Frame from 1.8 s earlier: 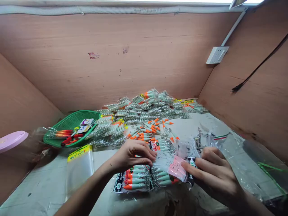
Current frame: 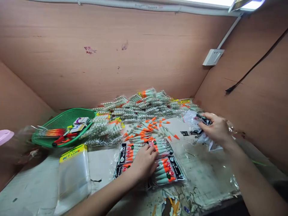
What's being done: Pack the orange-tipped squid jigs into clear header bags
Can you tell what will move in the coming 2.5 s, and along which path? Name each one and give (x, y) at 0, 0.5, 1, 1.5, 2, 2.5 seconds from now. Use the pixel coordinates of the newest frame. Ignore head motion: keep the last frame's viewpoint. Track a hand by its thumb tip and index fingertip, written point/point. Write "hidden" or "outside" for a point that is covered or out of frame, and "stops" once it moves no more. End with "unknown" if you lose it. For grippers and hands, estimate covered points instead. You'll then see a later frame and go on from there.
bunch of empty clear header bags: (206, 137) (210, 145) (214, 177) (210, 139) (205, 168) (191, 135)
black-header bag of squid jigs: (160, 148) (160, 152) (167, 154) (170, 163) (171, 147) (165, 125)
left hand: (157, 165)/(158, 156) (151, 144)/(154, 147) (154, 141)/(152, 145) (157, 145)/(156, 147) (170, 166)/(165, 144) (155, 121)/(151, 125)
right hand: (198, 120)/(197, 120) (180, 150)/(175, 136) (182, 153)/(174, 145) (183, 157)/(186, 167) (183, 131)/(184, 135) (179, 118)/(179, 121)

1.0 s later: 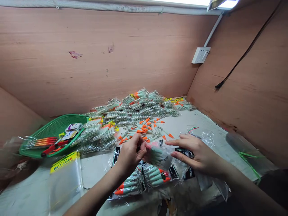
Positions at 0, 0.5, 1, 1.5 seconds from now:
bunch of empty clear header bags: (202, 175) (197, 137) (193, 167) (183, 134)
black-header bag of squid jigs: (158, 156) (161, 164) (162, 148) (157, 125)
left hand: (145, 143)/(143, 148) (148, 146)/(147, 149) (161, 168)/(157, 145) (147, 122)/(144, 127)
right hand: (172, 153)/(165, 145) (172, 158)/(176, 167) (172, 130)/(173, 135) (170, 117)/(171, 120)

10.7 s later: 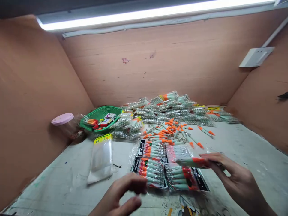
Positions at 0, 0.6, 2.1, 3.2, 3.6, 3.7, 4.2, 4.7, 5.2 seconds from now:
black-header bag of squid jigs: (195, 162) (191, 176) (199, 128) (268, 140) hidden hidden hidden hidden hidden
black-header bag of squid jigs: (184, 179) (184, 179) (184, 179) (188, 174) (201, 172) (202, 170) (206, 175) (215, 175) (218, 184)
left hand: (139, 201)/(142, 183) (181, 172)/(174, 175) (194, 121)/(192, 123) (184, 184)/(186, 167) (201, 166)/(203, 173) (202, 167)/(203, 170) (193, 165)/(187, 171) (197, 168)/(192, 163) (195, 179)/(192, 182)
right hand: (208, 165)/(201, 161) (212, 176)/(203, 169) (204, 122)/(206, 120) (275, 131)/(277, 135) (211, 168)/(211, 163) (211, 168)/(216, 175) (228, 178)/(222, 181) (238, 176)/(235, 181) (235, 172)/(228, 169)

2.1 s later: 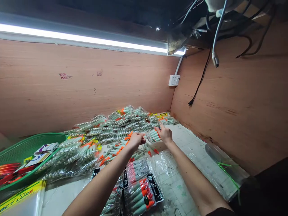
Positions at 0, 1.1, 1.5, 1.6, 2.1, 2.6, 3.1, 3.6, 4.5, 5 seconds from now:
black-header bag of squid jigs: (153, 136) (187, 135) hidden hidden hidden hidden hidden hidden hidden hidden
black-header bag of squid jigs: (144, 195) (145, 189) (149, 185) (149, 183) (151, 188) (157, 184) (161, 191) (163, 188) (165, 183) (162, 179)
left hand: (146, 131)/(146, 132) (141, 205)/(144, 181) (147, 179)/(152, 184) (147, 181)/(151, 181) (142, 182)/(138, 190) (141, 186)/(141, 179) (143, 197)/(141, 202) (153, 199)/(148, 196) (155, 196)/(159, 183) (156, 187)/(154, 191)
right hand: (156, 128)/(158, 126) (188, 128)/(190, 131) (156, 176)/(157, 170) (156, 176)/(161, 181) (166, 181)/(163, 186) (171, 176)/(171, 181) (170, 172)/(166, 171) (171, 174)/(166, 172) (164, 164)/(163, 166) (159, 156)/(158, 156)

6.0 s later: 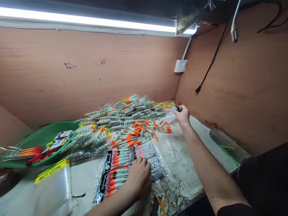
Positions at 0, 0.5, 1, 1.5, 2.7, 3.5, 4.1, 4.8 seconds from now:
black-header bag of squid jigs: (153, 170) (149, 169) (152, 172) (153, 169) (141, 150) (131, 134) (126, 138) (132, 134)
black-header bag of squid jigs: hidden hidden hidden hidden hidden (117, 130) (119, 127) (114, 125)
left hand: (148, 181)/(149, 170) (142, 172)/(141, 166) (145, 174)/(146, 169) (148, 167)/(148, 168) (145, 152)/(143, 164) (114, 129)/(112, 136) (115, 122)/(111, 119) (111, 111)/(108, 110)
right hand: (173, 107)/(174, 106) (156, 169)/(160, 163) (166, 173)/(166, 168) (174, 169)/(167, 170) (162, 133)/(163, 136) (133, 119)/(133, 120) (122, 119)/(123, 117) (126, 118)/(128, 117)

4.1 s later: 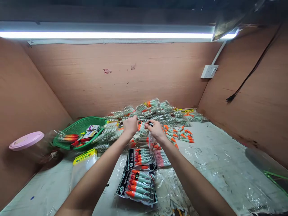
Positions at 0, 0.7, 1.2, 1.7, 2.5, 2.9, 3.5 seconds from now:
black-header bag of squid jigs: (153, 139) (156, 136) (182, 172) (208, 175) (214, 182) (210, 187) (166, 144)
black-header bag of squid jigs: (161, 158) (161, 158) (162, 158) (179, 153) (175, 163) (169, 169) (151, 138)
black-header bag of squid jigs: (140, 127) (137, 125) (132, 135) (144, 156) (146, 181) (142, 189) (127, 173)
left hand: (137, 122)/(134, 120) (136, 111)/(132, 110) (132, 123)/(129, 122) (157, 148)/(154, 147) (160, 164)/(164, 166) (162, 155)/(159, 155) (144, 144)/(146, 146)
right hand: (145, 120)/(146, 119) (148, 120)/(149, 119) (170, 151)/(171, 150) (187, 150)/(191, 148) (201, 171)/(193, 172) (196, 159)/(198, 163) (163, 124)/(164, 127)

